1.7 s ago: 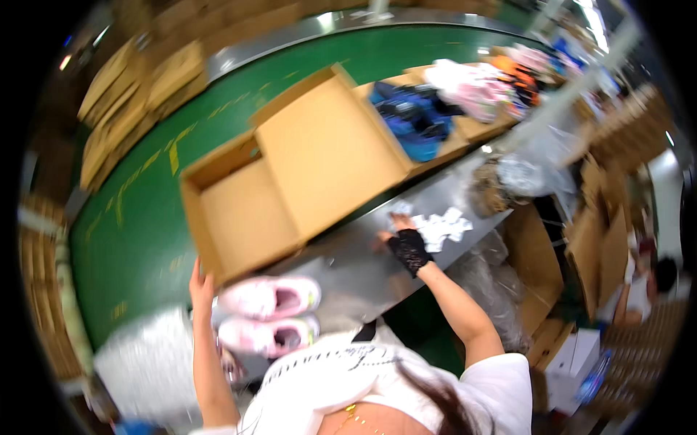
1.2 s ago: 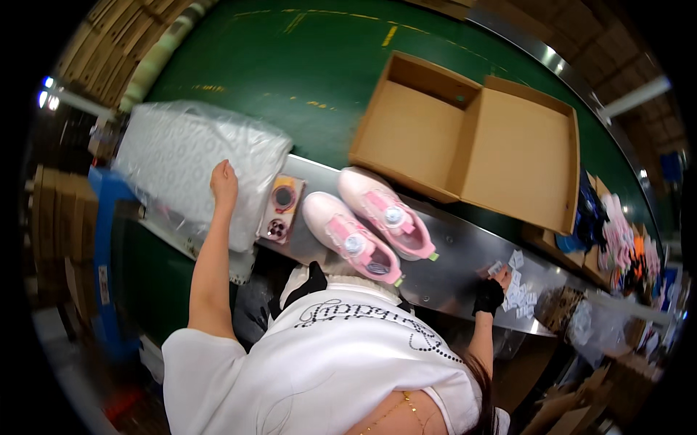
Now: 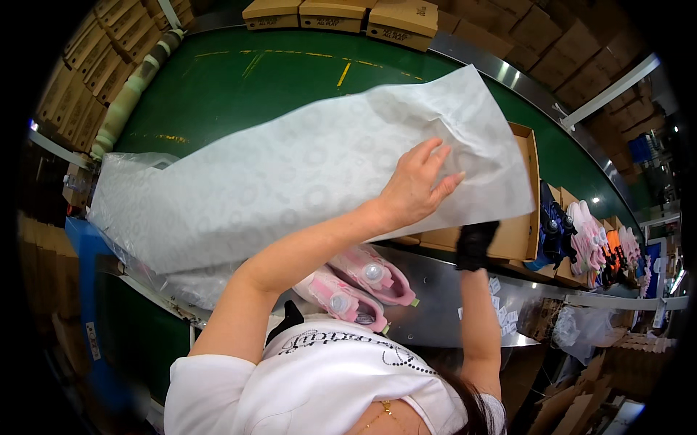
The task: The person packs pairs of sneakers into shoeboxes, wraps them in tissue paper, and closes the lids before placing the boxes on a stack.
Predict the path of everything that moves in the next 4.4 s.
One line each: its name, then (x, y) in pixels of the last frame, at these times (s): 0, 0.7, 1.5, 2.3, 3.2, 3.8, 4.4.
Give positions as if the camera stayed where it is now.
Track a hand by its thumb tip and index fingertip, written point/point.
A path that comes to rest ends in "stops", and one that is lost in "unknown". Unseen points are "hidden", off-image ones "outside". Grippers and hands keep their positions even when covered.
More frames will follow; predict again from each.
brown cardboard shoebox: (506, 223) (506, 223) (506, 223) (506, 223) (506, 223) (408, 154) (349, 157)
pink sneaker: (340, 300) (340, 300) (335, 266) hidden hidden hidden hidden
pink sneaker: (372, 273) (372, 273) (372, 273) (372, 273) (362, 216) (380, 163) hidden
patterned white tissue sheet: (327, 169) (444, 182) (413, 161) (412, 152) (407, 155) (407, 155) hidden
left hand: (448, 175)/(443, 146) (316, 175)/(297, 142) (275, 165)/(269, 165) (368, 186)/(364, 164) (338, 241)/(337, 206) (363, 170)/(366, 177) (300, 163)/(313, 174)
right hand: (473, 202)/(475, 190) (581, 245)/(583, 248) (380, 302)/(384, 299) (414, 221)/(428, 204) (406, 264)/(404, 241) (421, 216)/(431, 208) (412, 213)/(397, 184)

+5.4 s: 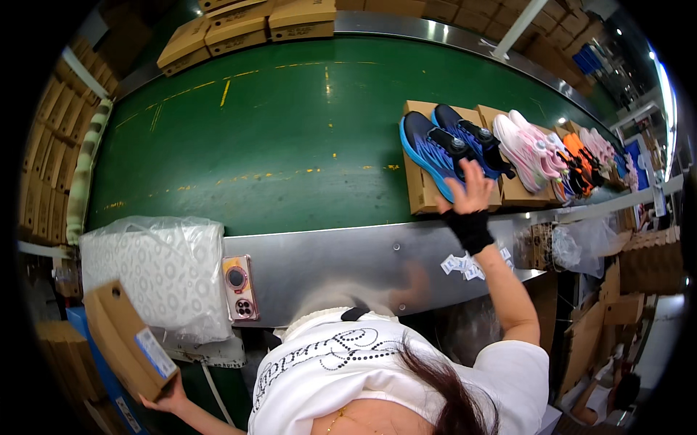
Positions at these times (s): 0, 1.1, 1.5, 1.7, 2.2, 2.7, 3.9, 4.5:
brown cardboard shoebox: (129, 339) (173, 430) hidden hidden hidden hidden hidden hidden
brown cardboard shoebox: (438, 169) (438, 169) (438, 169) (438, 169) (428, 154) (420, 153) (349, 152) (343, 153)
blue and navy sneaker: (433, 152) (344, 263) (313, 284) (329, 290) stops
blue and navy sneaker: (473, 139) (395, 243) (338, 247) stops
small white desiccant packet: hidden hidden hidden hidden hidden hidden (465, 223) (299, 184)
left hand: (138, 392)/(140, 374) (329, 217)/(330, 215) (334, 239)/(323, 221) (337, 245)/(327, 239) (375, 190)/(350, 153) (374, 166)/(368, 159) (193, 283)/(181, 280) (124, 277)/(134, 284)
right hand: (442, 197)/(450, 182) (379, 281)/(377, 234) (364, 298)/(361, 279) (414, 229)/(414, 204) (445, 148)/(451, 119) (441, 145)/(448, 117) (463, 225)/(466, 220) (328, 232)/(320, 206)

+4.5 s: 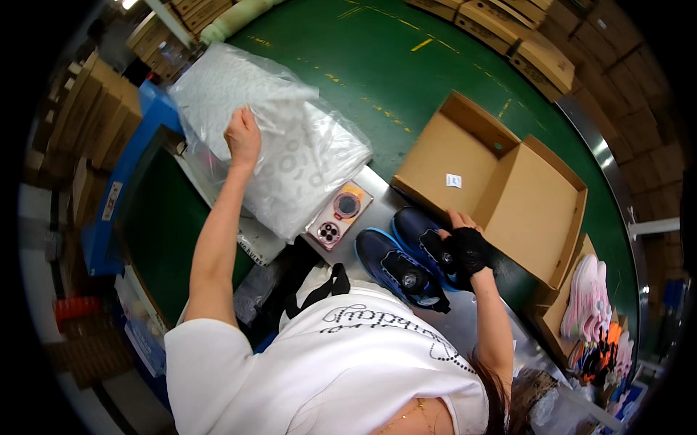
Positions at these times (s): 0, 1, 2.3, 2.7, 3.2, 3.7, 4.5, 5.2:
brown cardboard shoebox: (495, 190) (516, 167) (516, 167) (516, 167) (516, 167) (513, 156) (483, 136) (498, 176)
blue and navy sneaker: (427, 244) (427, 244) (427, 244) (431, 252) (461, 147) (456, 156) hidden hidden
patterned white tissue sheet: (267, 136) (494, 189) (497, 159) (536, 154) (536, 154) (536, 154) hidden hidden
left hand: (248, 108)/(249, 120) (382, 130)/(365, 127) (432, 194)/(433, 180) (414, 257)/(442, 220) (453, 159)/(447, 142) (469, 151)/(457, 164) (412, 115)/(418, 135) (374, 99)/(403, 128)
right hand: (441, 232)/(451, 209) (506, 300)/(533, 290) (521, 247)/(534, 240) (464, 276)/(460, 269) (474, 251)/(472, 241) (488, 223)/(493, 221) (487, 185)/(482, 154) (452, 214)/(469, 188)

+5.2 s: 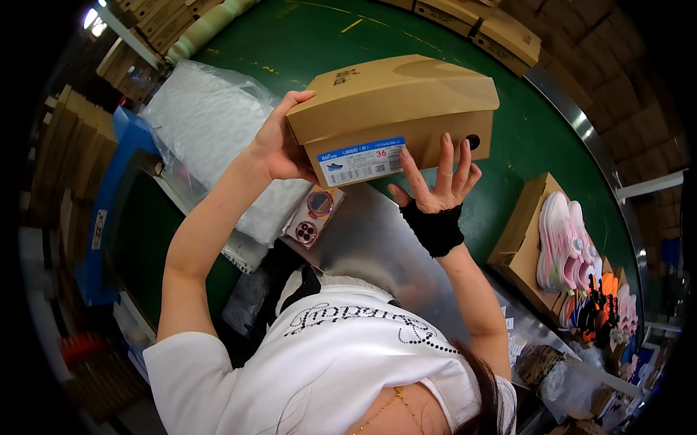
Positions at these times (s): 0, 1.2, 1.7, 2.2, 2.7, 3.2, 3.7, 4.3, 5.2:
brown cardboard shoebox: (392, 120) (156, 260) (168, 357) (168, 357) hidden hidden hidden hidden hidden
brown cardboard shoebox: (528, 245) (528, 245) (528, 245) (528, 245) (539, 239) (521, 215) (500, 204) (502, 205) (495, 192)
pink sneaker: (555, 241) (551, 236) (494, 248) (432, 252) (389, 279) stops
pink sneaker: (582, 243) (580, 246) (550, 254) (486, 245) (440, 263) (419, 253) stops
small white desiccant packet: hidden hidden hidden hidden hidden hidden (500, 322) (433, 183) hidden
patterned white tissue sheet: hidden hidden hidden hidden hidden hidden (238, 153) (247, 156) (508, 205)
left hand: (308, 89)/(341, 112) (167, 247)/(180, 255) (497, 216)/(494, 192) (467, 205)/(457, 193) (452, 253)/(435, 240) (440, 231)/(428, 213) (299, 177)/(293, 163) (231, 133)/(233, 143) (400, 137)/(377, 108)
right hand: (397, 181)/(403, 152) (550, 276)/(562, 263) (510, 290)/(530, 266) (452, 292)/(474, 263) (495, 269)/(513, 254) (560, 298)/(565, 291) (496, 324)/(498, 321) (443, 236)/(452, 219) (572, 333)/(570, 323)

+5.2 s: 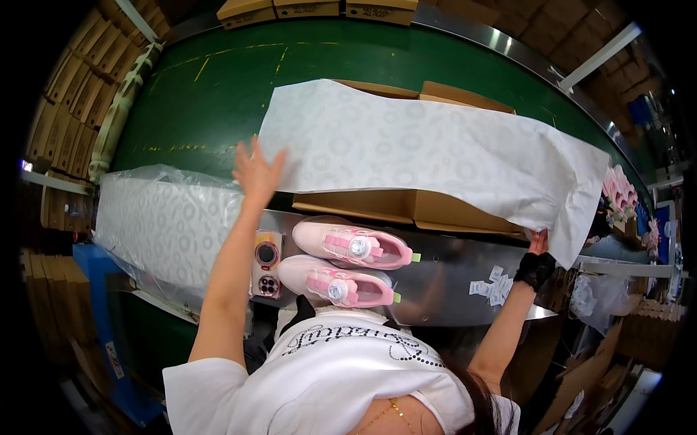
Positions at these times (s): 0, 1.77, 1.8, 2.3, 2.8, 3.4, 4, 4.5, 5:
brown cardboard shoebox: (408, 201) (408, 201) (408, 201) (408, 201) (408, 201) (362, 140) (350, 138) (367, 138) (379, 140)
pink sneaker: (354, 245) (354, 245) (354, 245) (358, 235) (355, 147) (356, 127) hidden hidden hidden
patterned white tissue sheet: (430, 152) (402, 148) (404, 147) (397, 153) (397, 153) (397, 153) hidden hidden hidden
left hand: (283, 152)/(253, 138) (361, 201)/(358, 175) (362, 199)/(359, 172) (340, 264)/(331, 215) (339, 162)/(336, 149) (276, 137)/(291, 138) (293, 143)/(295, 158) (312, 157)/(303, 155) (307, 146)/(329, 151)
right hand: (560, 243)/(554, 234) (438, 243)/(443, 234) (437, 249)/(442, 239) (408, 249)/(399, 216) (413, 250)/(407, 236) (414, 203)/(425, 176) (407, 196)/(391, 173) (346, 211)/(345, 186) (440, 181)/(454, 155)

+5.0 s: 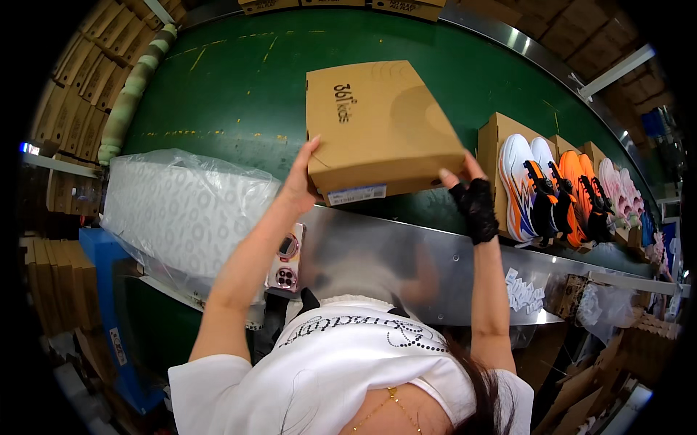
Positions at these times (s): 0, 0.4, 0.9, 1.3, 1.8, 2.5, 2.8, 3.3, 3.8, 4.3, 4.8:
brown cardboard shoebox: (379, 130) (402, 164) (315, 208) (165, 249) (187, 352) outside outside hidden hidden hidden hidden
brown cardboard shoebox: (493, 163) (493, 163) (493, 163) (493, 163) (493, 163) (493, 163) (493, 163) (493, 163) (484, 164) (478, 151) (482, 164)
white, orange and black sneaker: (523, 189) (523, 189) (523, 189) (523, 189) (523, 189) (467, 271) (428, 288) (406, 292) stops
white, orange and black sneaker: (549, 185) (549, 185) (549, 185) (549, 185) (549, 185) (515, 248) (484, 263) (420, 250) (430, 254) stops
left hand: (313, 137)/(335, 143) (291, 132)/(333, 150) (179, 226)/(240, 207) (120, 337)/(145, 301) (170, 368)/(181, 354) (489, 227)/(485, 197) (430, 214)/(419, 207) (417, 270)/(406, 242) (447, 227)/(427, 200) (428, 196)/(386, 156) (470, 185)/(443, 145)
right hand: (441, 174)/(455, 150) (410, 217)/(424, 193) (407, 238)/(417, 213) (472, 233)/(479, 218) (528, 236)/(544, 218) (498, 292)/(503, 260) (473, 312)/(475, 279) (447, 284)/(443, 255) (504, 207)/(519, 176) (542, 192)/(551, 163) (558, 196)/(560, 168)

